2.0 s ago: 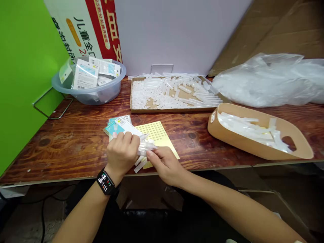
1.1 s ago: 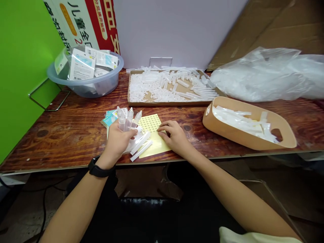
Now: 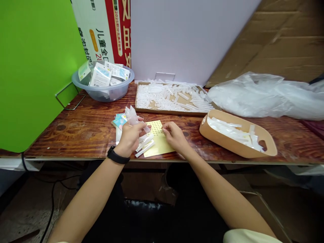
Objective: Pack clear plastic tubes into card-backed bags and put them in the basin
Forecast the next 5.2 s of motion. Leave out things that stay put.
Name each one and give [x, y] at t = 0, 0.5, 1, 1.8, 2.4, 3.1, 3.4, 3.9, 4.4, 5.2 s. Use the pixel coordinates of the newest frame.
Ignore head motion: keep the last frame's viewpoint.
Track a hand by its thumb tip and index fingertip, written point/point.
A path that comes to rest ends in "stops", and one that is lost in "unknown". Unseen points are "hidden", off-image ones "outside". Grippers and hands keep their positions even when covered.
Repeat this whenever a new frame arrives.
bunch of clear plastic tubes: [134, 119] [134, 120] [130, 120] [131, 118] [131, 120] [132, 121] [135, 121] [143, 125] stops
left hand: [148, 124]/[142, 120] [147, 122]/[142, 120] [143, 121]/[138, 119] [147, 118]/[143, 119] [135, 112]/[136, 125] [133, 110]/[137, 125] [136, 110]/[139, 127] [142, 115]/[147, 124] [143, 117]/[147, 126] [143, 117]/[145, 130]
right hand: [163, 130]/[163, 132] [154, 129]/[152, 131] [149, 126]/[150, 126] [159, 137]/[157, 138] [159, 135]/[157, 137] [159, 134]/[158, 137] [159, 125]/[159, 127] [148, 127]/[148, 131] [146, 127]/[148, 130] [158, 121]/[156, 121]

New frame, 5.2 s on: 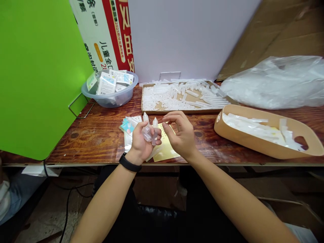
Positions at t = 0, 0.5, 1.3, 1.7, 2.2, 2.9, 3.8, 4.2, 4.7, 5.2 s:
bunch of clear plastic tubes: [150, 130] [142, 121] [172, 110] [166, 115] [153, 123] [157, 122] [167, 118] [156, 130] [156, 121] [141, 128]
clear bag with teal and white card: [131, 129] [131, 129] [131, 129] [131, 129] [131, 129] [131, 129] [141, 131] [135, 132] [148, 118] [130, 127]
thin white adhesive backing strip: hidden hidden hidden hidden hidden hidden hidden hidden [185, 123] [161, 142]
left hand: [149, 121]/[152, 134] [153, 120]/[153, 126] [156, 122]/[156, 123] [162, 126]/[161, 121] [146, 111]/[147, 115] [154, 116]/[149, 114] [139, 130]/[140, 133] [149, 129]/[151, 127] [145, 125]/[133, 116] [132, 115]/[134, 116]
right hand: [165, 123]/[163, 123] [150, 131]/[149, 130] [173, 113]/[174, 115] [168, 117]/[169, 119] [160, 126]/[158, 123] [161, 123]/[162, 121] [174, 121]/[172, 118] [160, 130]/[158, 127] [163, 122]/[159, 118] [148, 140]/[148, 128]

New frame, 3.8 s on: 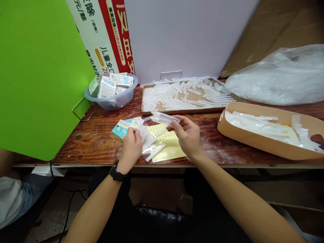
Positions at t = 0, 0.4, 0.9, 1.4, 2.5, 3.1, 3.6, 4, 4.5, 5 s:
bunch of clear plastic tubes: [165, 119] [155, 131] [154, 122] [139, 130] [139, 126] [140, 174] [139, 156] hidden hidden hidden
clear bag with teal and white card: [136, 132] [129, 133] [143, 119] [129, 127] [127, 126] [140, 170] [136, 149] [138, 145] [149, 108] [141, 118]
thin white adhesive backing strip: hidden hidden [183, 123] [158, 142] [167, 144] [175, 153] [150, 121] [163, 134] hidden hidden
left hand: [138, 131]/[139, 134] [147, 130]/[149, 128] [141, 126]/[130, 117] [128, 117]/[131, 117] [132, 118]/[142, 119] [158, 146]/[159, 153] [137, 126]/[138, 130] [134, 135]/[138, 141] [139, 130]/[135, 124] [138, 128]/[137, 131]
right hand: [171, 121]/[170, 119] [158, 131]/[157, 128] [161, 122]/[157, 119] [145, 141]/[146, 129] [147, 135]/[153, 142] [154, 162]/[168, 163] [154, 136]/[151, 131] [167, 135]/[163, 135] [163, 133]/[169, 118] [160, 131]/[165, 130]

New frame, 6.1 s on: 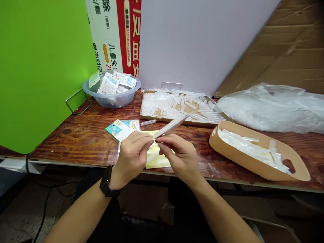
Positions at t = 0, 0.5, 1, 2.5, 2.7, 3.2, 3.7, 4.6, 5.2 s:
clear bag with teal and white card: [170, 127] [169, 127] [170, 128] [158, 141] [161, 140] [159, 134] [162, 135] [163, 136] [164, 137]
left hand: [151, 142]/[157, 143] [154, 146]/[160, 148] [156, 147]/[163, 146] [153, 141]/[152, 128] [152, 141]/[150, 128] [153, 137]/[143, 123] [157, 139]/[146, 124] [157, 141]/[148, 126] [158, 141]/[149, 125]
right hand: [159, 143]/[155, 143] [155, 147]/[159, 149] [165, 139]/[168, 144] [160, 161]/[154, 152] [160, 157]/[153, 157] [238, 135]/[233, 132] [246, 132]/[243, 136] [230, 138]/[232, 140] [228, 141]/[228, 144]

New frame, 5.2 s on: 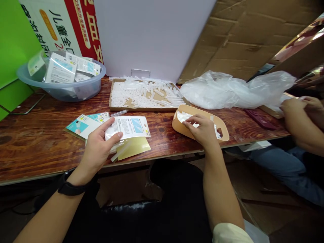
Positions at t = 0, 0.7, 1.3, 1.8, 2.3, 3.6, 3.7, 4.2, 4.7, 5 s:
bunch of clear plastic tubes: hidden hidden hidden hidden hidden hidden hidden hidden [112, 134] [112, 141]
clear bag with teal and white card: [128, 128] [127, 124] [126, 121] [130, 122] [127, 107] [69, 66] stops
right hand: [184, 122]/[185, 125] [129, 145]/[127, 153] [125, 134]/[123, 141] [127, 138]/[127, 145] [129, 119]/[130, 125] [130, 124]/[124, 124] [128, 123]/[126, 124] [119, 114]/[118, 114] [104, 141]/[105, 128] [111, 145]/[106, 135]

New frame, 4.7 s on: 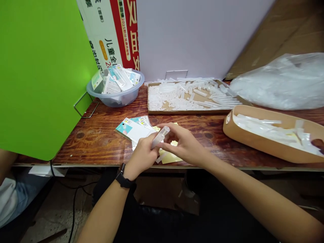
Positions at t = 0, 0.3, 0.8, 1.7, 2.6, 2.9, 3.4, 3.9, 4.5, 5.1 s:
bunch of clear plastic tubes: [160, 137] [161, 144] [166, 146] [173, 135] [154, 130] [156, 128] [159, 128] [158, 130] [156, 129] [151, 127]
clear bag with teal and white card: [137, 132] [137, 132] [137, 132] [145, 134] [151, 127] [153, 127] [152, 128] [148, 127] [153, 126] [154, 125]
left hand: [159, 144]/[165, 140] [153, 145]/[154, 146] [159, 150]/[158, 150] [149, 141]/[148, 148] [166, 138]/[167, 134] [177, 143]/[174, 131] [149, 129]/[153, 117] [153, 129]/[154, 118] [154, 136]/[156, 117] [142, 125]/[143, 133]
right hand: [157, 144]/[156, 131] [165, 148]/[159, 138] [165, 151]/[164, 146] [180, 134]/[179, 132] [163, 129]/[159, 126] [166, 126]/[163, 125] [167, 134]/[162, 123] [157, 137]/[158, 128] [159, 134]/[160, 122] [160, 135]/[160, 125]

